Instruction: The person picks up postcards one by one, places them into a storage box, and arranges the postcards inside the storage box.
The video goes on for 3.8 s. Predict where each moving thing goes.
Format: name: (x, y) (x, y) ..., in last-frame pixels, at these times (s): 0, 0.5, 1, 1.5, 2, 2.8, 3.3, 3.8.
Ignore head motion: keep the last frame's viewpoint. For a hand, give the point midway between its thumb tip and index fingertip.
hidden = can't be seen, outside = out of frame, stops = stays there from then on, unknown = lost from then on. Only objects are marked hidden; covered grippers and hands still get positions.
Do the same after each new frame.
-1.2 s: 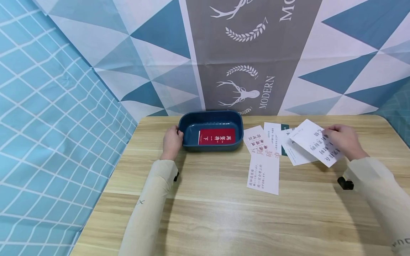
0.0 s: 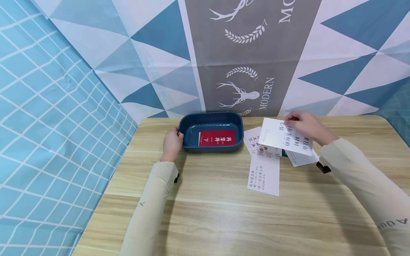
white postcard with three columns of black text: (286, 137) (269, 132) (260, 132) (250, 130) (243, 130) (236, 129) (233, 130) (228, 130)
right hand: (283, 122) (265, 118) (255, 117) (245, 116) (237, 116) (230, 117) (227, 117) (222, 117)

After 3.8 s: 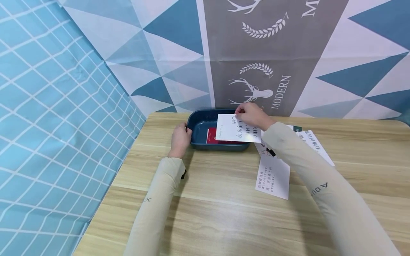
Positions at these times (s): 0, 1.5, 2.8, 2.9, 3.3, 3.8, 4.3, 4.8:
white postcard with three columns of black text: (238, 128) (229, 128) (227, 132) (227, 132) (226, 134) (225, 136) stops
right hand: (233, 115) (224, 115) (222, 120) (221, 121) (220, 123) (221, 126) stops

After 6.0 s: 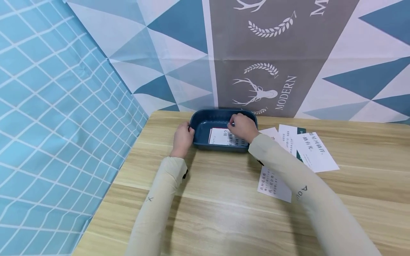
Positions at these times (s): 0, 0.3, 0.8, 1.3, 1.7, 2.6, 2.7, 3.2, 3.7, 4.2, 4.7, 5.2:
white postcard with two lines of black text: (315, 151) (315, 151) (315, 151) (315, 151) (315, 151) (315, 151) (315, 151) (315, 151) (326, 155) stops
right hand: (227, 125) (231, 122) (250, 118) (267, 119) (283, 124) (314, 143) (317, 145) (322, 149) (317, 153) (317, 153) (318, 149) (327, 144)

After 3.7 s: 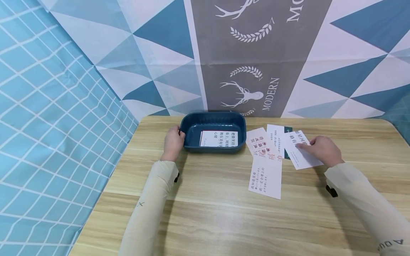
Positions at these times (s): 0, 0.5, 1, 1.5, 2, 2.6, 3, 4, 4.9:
white postcard with two lines of black text: (302, 150) (302, 150) (303, 149) (303, 149) (307, 148) (296, 147) (286, 143) (267, 140) (251, 134)
right hand: (303, 150) (303, 150) (303, 146) (312, 141) (312, 137) (298, 131) (289, 128) (268, 124) (253, 120)

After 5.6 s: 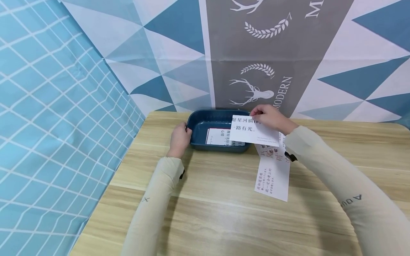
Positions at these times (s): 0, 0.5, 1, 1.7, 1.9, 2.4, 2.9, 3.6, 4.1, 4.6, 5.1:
white postcard with two lines of black text: (254, 131) (249, 130) (243, 129) (234, 129) (232, 129) (226, 129) (227, 130) (225, 135) stops
right hand: (250, 116) (243, 116) (237, 115) (228, 116) (226, 115) (221, 115) (223, 118) (221, 125) (220, 127) stops

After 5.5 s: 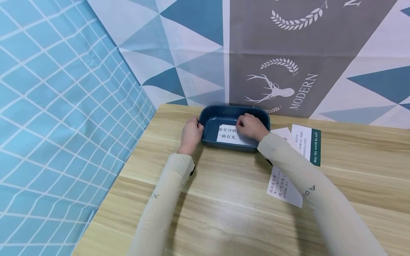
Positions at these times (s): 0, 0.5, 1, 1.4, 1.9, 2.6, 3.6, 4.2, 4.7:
white postcard with a dark green stripe: (306, 144) (306, 144) (306, 144) (306, 144) (306, 144) (306, 144) (306, 144) (323, 151) (325, 150)
right hand: (235, 126) (239, 122) (256, 115) (278, 116) (310, 123) (324, 141) (312, 150) stops

